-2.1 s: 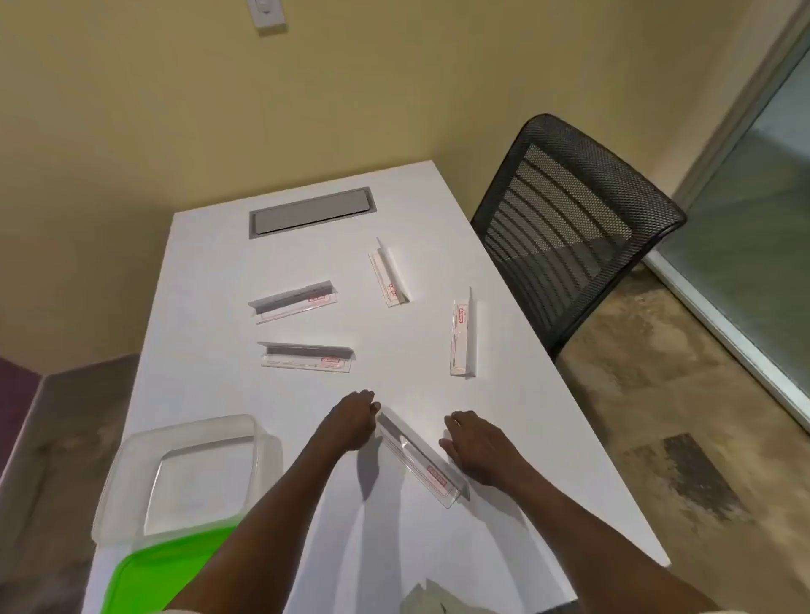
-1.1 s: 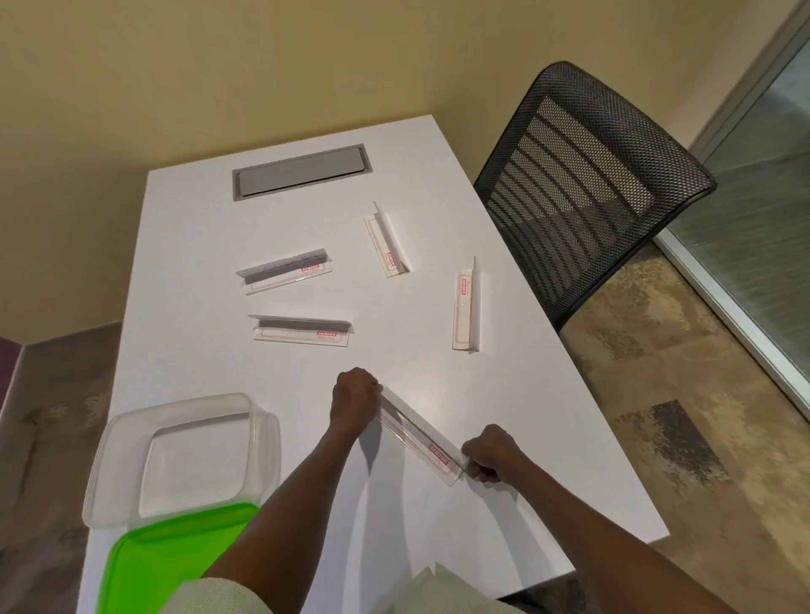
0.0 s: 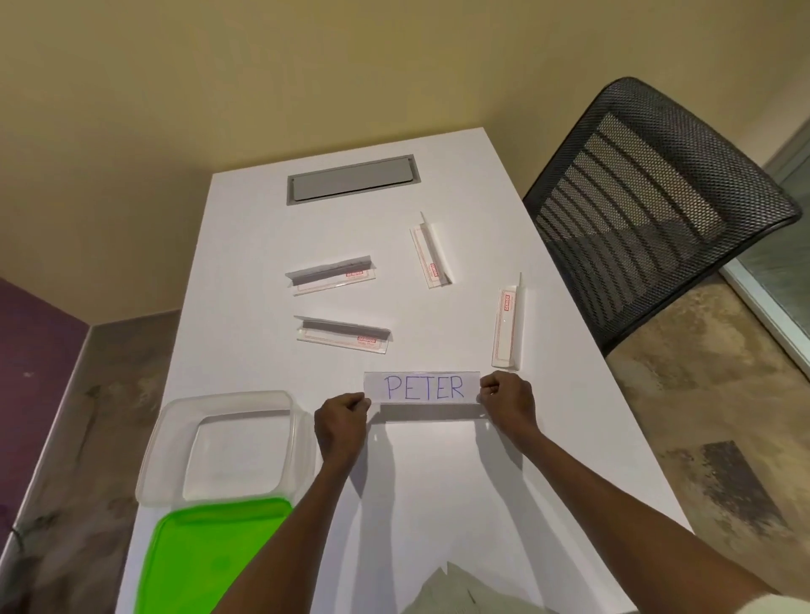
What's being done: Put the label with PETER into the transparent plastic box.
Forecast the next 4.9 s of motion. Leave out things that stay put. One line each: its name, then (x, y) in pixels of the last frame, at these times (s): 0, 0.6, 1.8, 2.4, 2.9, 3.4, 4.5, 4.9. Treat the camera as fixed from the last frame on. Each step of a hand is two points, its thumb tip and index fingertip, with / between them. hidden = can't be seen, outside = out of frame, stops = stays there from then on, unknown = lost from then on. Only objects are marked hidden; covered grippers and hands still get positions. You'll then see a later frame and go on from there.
PETER name label: (423, 389) (422, 413) (426, 416) (426, 417) (426, 418) (426, 411) (304, 389) (255, 410)
left hand: (365, 401)/(366, 399) (366, 438)/(359, 452) (368, 451)/(368, 414) (366, 450)/(373, 425) (373, 421)/(377, 407) (369, 411)/(373, 391) (185, 419)/(218, 388) (125, 441)/(162, 414)
right hand: (490, 397)/(479, 395) (485, 416)/(476, 411) (485, 426)/(475, 395) (483, 422)/(472, 403) (486, 413)/(475, 404) (488, 418)/(480, 398) (341, 417)/(341, 387) (279, 442)/(281, 417)

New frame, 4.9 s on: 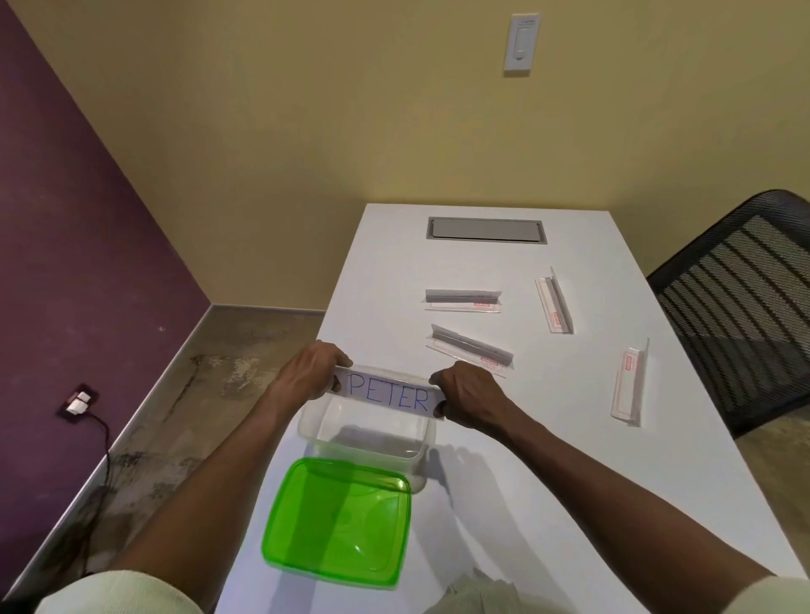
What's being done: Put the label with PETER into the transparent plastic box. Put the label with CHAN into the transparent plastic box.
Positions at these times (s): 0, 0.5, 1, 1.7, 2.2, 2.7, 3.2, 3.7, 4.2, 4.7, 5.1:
PETER name label: (389, 391) (369, 410) (367, 431) (364, 450) (363, 451) (378, 457) stops
left hand: (319, 373)/(342, 363) (321, 404)/(331, 383) (317, 406)/(331, 402) (314, 425)/(325, 419) (316, 418)/(327, 420) (335, 413)/(341, 398) (386, 370)/(369, 376) (476, 354)/(459, 352) (462, 339)/(463, 347) (437, 307)/(439, 314) (432, 312)/(430, 319)
right hand: (441, 409)/(444, 390) (420, 409)/(420, 406) (427, 434)/(419, 428) (393, 418)/(397, 432) (389, 419)/(394, 435) (382, 421)/(393, 415) (452, 384)/(467, 392) (561, 395)/(572, 402) (569, 380)/(581, 384) (547, 357)/(546, 363) (530, 352)/(524, 357)

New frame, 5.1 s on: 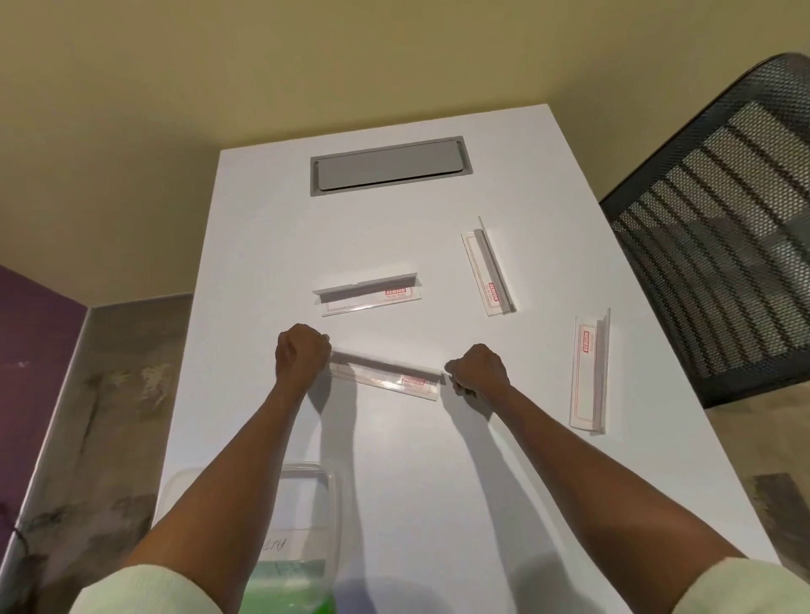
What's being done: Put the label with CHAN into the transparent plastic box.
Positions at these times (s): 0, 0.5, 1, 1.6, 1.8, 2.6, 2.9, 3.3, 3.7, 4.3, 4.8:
CHAN name label: (386, 373) (384, 375) (400, 342) (425, 342) (433, 355) (443, 378) stops
left hand: (321, 337)/(321, 349) (327, 345)/(325, 354) (339, 334)/(340, 345) (360, 361)/(362, 356) (373, 375)/(375, 372) (385, 402)/(391, 402) (376, 397)/(370, 383) (391, 397)/(392, 359) (392, 395)/(393, 361) (386, 384)/(392, 369) (384, 389)/(389, 366)
right hand: (460, 376)/(454, 385) (448, 373)/(446, 384) (469, 361)/(466, 362) (491, 355)/(490, 347) (497, 363)/(496, 355) (503, 390)/(500, 384) (518, 389)/(513, 373) (514, 379)/(505, 343) (500, 379)/(490, 356) (507, 376)/(495, 365) (500, 373)/(492, 357)

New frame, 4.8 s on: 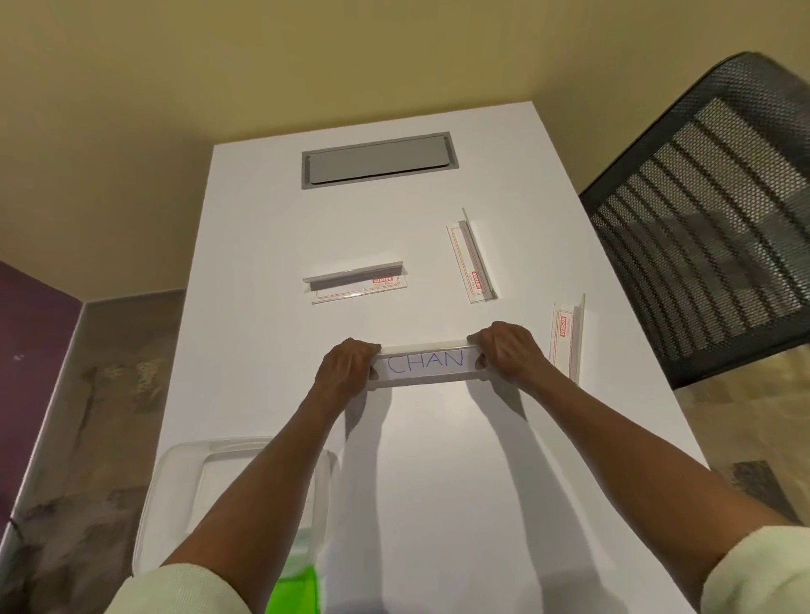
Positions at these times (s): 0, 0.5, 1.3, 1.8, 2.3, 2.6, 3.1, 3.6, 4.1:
CHAN name label: (427, 362) (410, 364) (292, 454) (221, 485) (222, 492) (223, 495) (231, 493) (234, 492) (237, 490)
left hand: (370, 368)/(375, 347) (340, 374)/(344, 339) (207, 476)/(217, 431) (147, 510)/(153, 455) (149, 499)/(167, 461) (146, 490)/(162, 480) (163, 475)/(184, 474) (163, 534)/(168, 520) (180, 538)/(183, 517)
right hand: (481, 353)/(474, 339) (474, 364)/(472, 343) (373, 463)/(366, 434) (301, 491)/(306, 464) (294, 484)/(295, 470) (295, 477)/(294, 481) (278, 469)/(282, 473) (288, 462)/(289, 472) (298, 467)/(295, 477)

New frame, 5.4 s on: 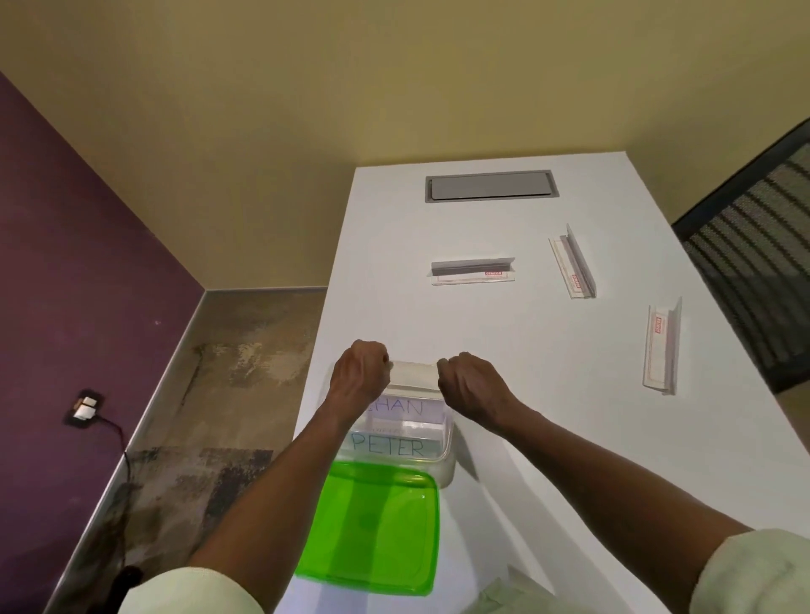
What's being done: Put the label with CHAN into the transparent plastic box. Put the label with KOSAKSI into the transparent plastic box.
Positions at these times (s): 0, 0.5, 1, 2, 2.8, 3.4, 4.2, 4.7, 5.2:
KOSAKSI name label: (662, 347) (662, 347) (662, 347) (662, 347) (670, 344) (658, 339) (663, 323) (652, 338) (651, 347)
left hand: (388, 362)/(381, 369) (466, 349)/(461, 362) (582, 345)/(575, 352) (673, 284)/(674, 295) (683, 290)/(680, 294) (655, 285)/(654, 289) (610, 303)/(602, 293) (591, 338)/(590, 341) (594, 348)/(588, 351)
right hand: (463, 384)/(458, 389) (576, 394)/(573, 392) (675, 385)/(691, 401) (696, 400)/(691, 401) (681, 386)/(668, 391) (674, 388)/(666, 387) (725, 367)/(729, 366) (720, 357)/(711, 361) (716, 367)/(710, 372)

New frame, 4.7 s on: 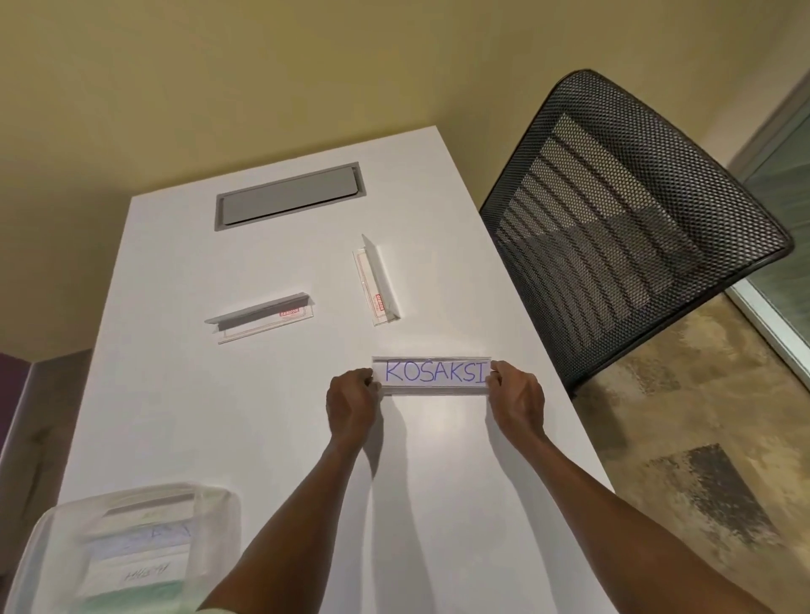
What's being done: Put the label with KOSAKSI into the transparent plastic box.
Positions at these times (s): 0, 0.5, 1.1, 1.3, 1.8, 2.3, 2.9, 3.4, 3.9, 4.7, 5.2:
KOSAKSI name label: (433, 373) (436, 382) (435, 383) (435, 383) (436, 383) (437, 384) (437, 385) (435, 389) (415, 389) (283, 446) (179, 512)
left hand: (368, 390)/(361, 398) (376, 399)/(363, 411) (369, 401)/(357, 409) (365, 395)/(371, 389) (381, 389)/(386, 360) (379, 392)/(384, 379) (378, 391)/(384, 391) (374, 391)/(382, 372) (346, 395)/(356, 381) (197, 472)/(208, 423) (93, 554)/(100, 491)
right hand: (503, 377)/(495, 385) (504, 385)/(500, 392) (497, 391)/(496, 377) (501, 391)/(504, 366) (492, 388)/(480, 357) (497, 383)/(487, 371) (493, 382)/(482, 363) (490, 381)/(479, 364) (474, 386)/(466, 360) (357, 438)/(350, 402) (249, 498)/(246, 461)

